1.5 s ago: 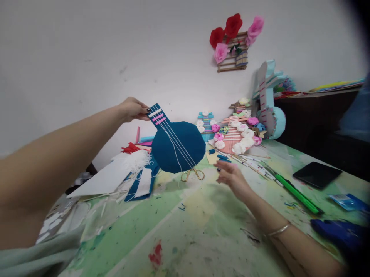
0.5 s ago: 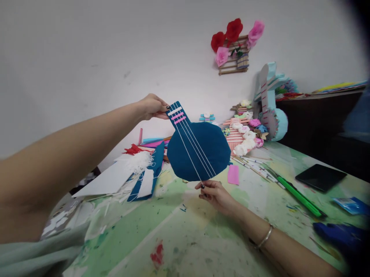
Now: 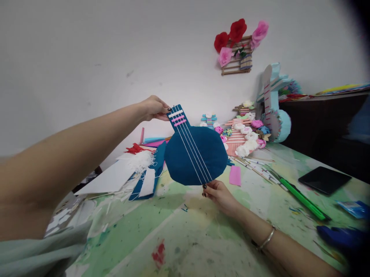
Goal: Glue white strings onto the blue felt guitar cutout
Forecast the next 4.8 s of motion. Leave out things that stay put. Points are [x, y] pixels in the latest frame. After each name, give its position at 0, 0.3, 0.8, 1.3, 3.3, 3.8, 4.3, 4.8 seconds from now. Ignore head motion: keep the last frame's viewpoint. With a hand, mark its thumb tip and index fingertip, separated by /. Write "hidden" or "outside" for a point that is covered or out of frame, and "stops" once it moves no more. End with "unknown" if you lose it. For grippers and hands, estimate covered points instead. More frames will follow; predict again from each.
blue felt guitar cutout: [194, 152] [195, 155] [195, 155] [195, 156] [204, 204] [233, 185] [247, 190] [224, 179]
left hand: [168, 112]/[172, 111] [169, 115]/[173, 112] [170, 112]/[173, 111] [172, 113]/[176, 115] [161, 236]/[178, 227] [219, 188]/[229, 185] [237, 194]/[249, 187] [243, 204]/[251, 188]
right hand: [202, 186]/[204, 189] [202, 187]/[205, 193] [203, 189]/[205, 193] [202, 191]/[203, 195] [219, 168]/[216, 165] [266, 145]/[258, 132] [300, 200]/[288, 199] [291, 200]/[283, 188]

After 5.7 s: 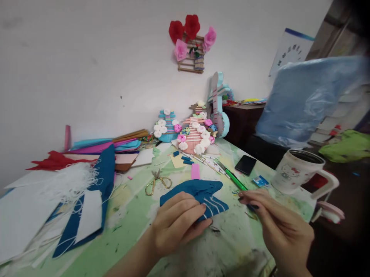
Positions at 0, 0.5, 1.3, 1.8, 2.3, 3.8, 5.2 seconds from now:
blue felt guitar cutout: [195, 194] [192, 201] [190, 209] [189, 207] [190, 208] [194, 201] [196, 199]
blue hot glue gun: [267, 214] [267, 214] [267, 214] [267, 214] [267, 214] [279, 207] outside
left hand: [207, 218]/[209, 211] [204, 219]/[208, 215] [214, 246]/[213, 223] [212, 234]/[211, 220] [212, 232]/[210, 221] [197, 232]/[210, 231] [197, 221]/[199, 223]
right hand: [254, 204]/[247, 200] [279, 245]/[264, 269] [213, 241]/[206, 245] [210, 229]/[210, 235] [209, 219]/[209, 227] [275, 211]/[276, 209] outside

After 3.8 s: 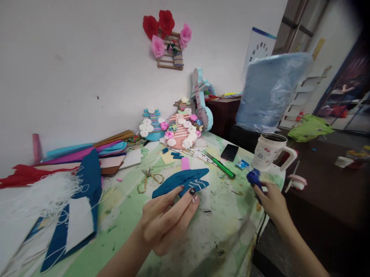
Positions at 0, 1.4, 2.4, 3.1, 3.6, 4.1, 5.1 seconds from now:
blue hot glue gun: [256, 181] [247, 230] [253, 236] [266, 241] [278, 238] [278, 234] [249, 215]
left hand: [187, 207]/[197, 202] [186, 199]/[188, 198] [187, 199]/[190, 198] [194, 204]/[194, 200] [196, 200]/[199, 193] [197, 200]/[201, 192] [199, 200]/[205, 194]
right hand: [253, 185]/[255, 184] [235, 245]/[229, 238] [242, 251]/[237, 249] [258, 263]/[250, 258] [253, 252]/[252, 233] [258, 249]/[257, 224] [212, 212]/[220, 212]

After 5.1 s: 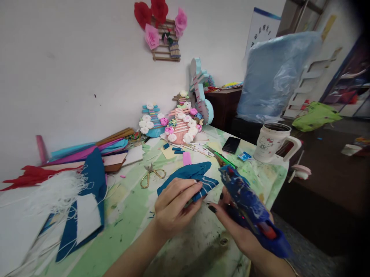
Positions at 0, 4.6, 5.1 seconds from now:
blue felt guitar cutout: [187, 175] [190, 197] [190, 196]
blue hot glue gun: [250, 206] hidden [291, 254]
left hand: [199, 193]/[205, 187] [216, 250]/[218, 234] [216, 244]/[217, 230]

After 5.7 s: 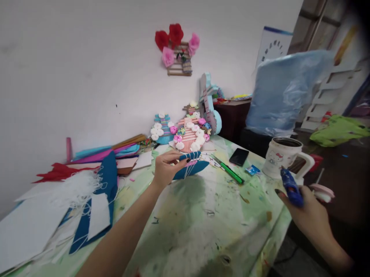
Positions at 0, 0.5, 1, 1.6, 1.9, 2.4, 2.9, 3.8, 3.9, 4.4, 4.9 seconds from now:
blue felt guitar cutout: [190, 167] [179, 161] [174, 176] [174, 178] [174, 181] [173, 182] [172, 185] [158, 175] [159, 176] [157, 174] [156, 176]
blue hot glue gun: [292, 189] [265, 191] stops
left hand: [188, 159]/[185, 162] [172, 134]/[168, 144] [163, 140]/[163, 143] [164, 142]/[162, 154] [167, 147]/[167, 150] [167, 152]/[171, 150] [174, 169]/[169, 150] [143, 163]/[142, 163] stops
right hand: [281, 193]/[291, 196] [266, 197]/[265, 194] unknown

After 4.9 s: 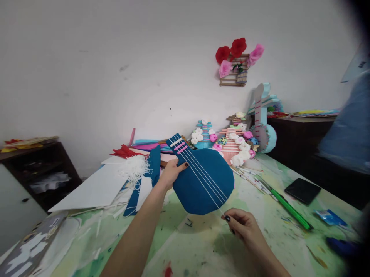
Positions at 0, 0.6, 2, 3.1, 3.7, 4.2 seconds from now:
blue felt guitar cutout: [201, 178] [201, 180] [200, 186] [212, 200] [228, 233] [233, 248]
white string: [203, 188] [202, 188] [205, 194] [216, 209] [232, 245] [232, 257]
left hand: [191, 162]/[190, 161] [189, 160]/[188, 162] [191, 166]/[189, 164] [204, 178]/[202, 179] [217, 202]/[208, 210] [203, 219]/[201, 216]
right hand: [225, 214]/[223, 221] [223, 214]/[225, 223] [225, 219]/[225, 226] [233, 235]/[234, 243] outside outside

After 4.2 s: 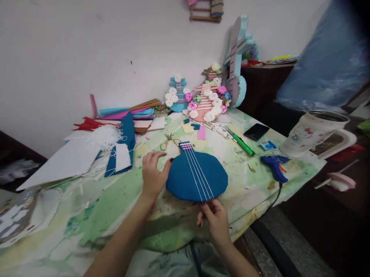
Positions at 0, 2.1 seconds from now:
blue felt guitar cutout: [196, 175] [194, 167]
blue hot glue gun: [275, 165] [295, 183]
left hand: [172, 162]/[171, 161] [200, 193]/[202, 194]
right hand: [202, 201]/[201, 207] [275, 192]/[280, 187]

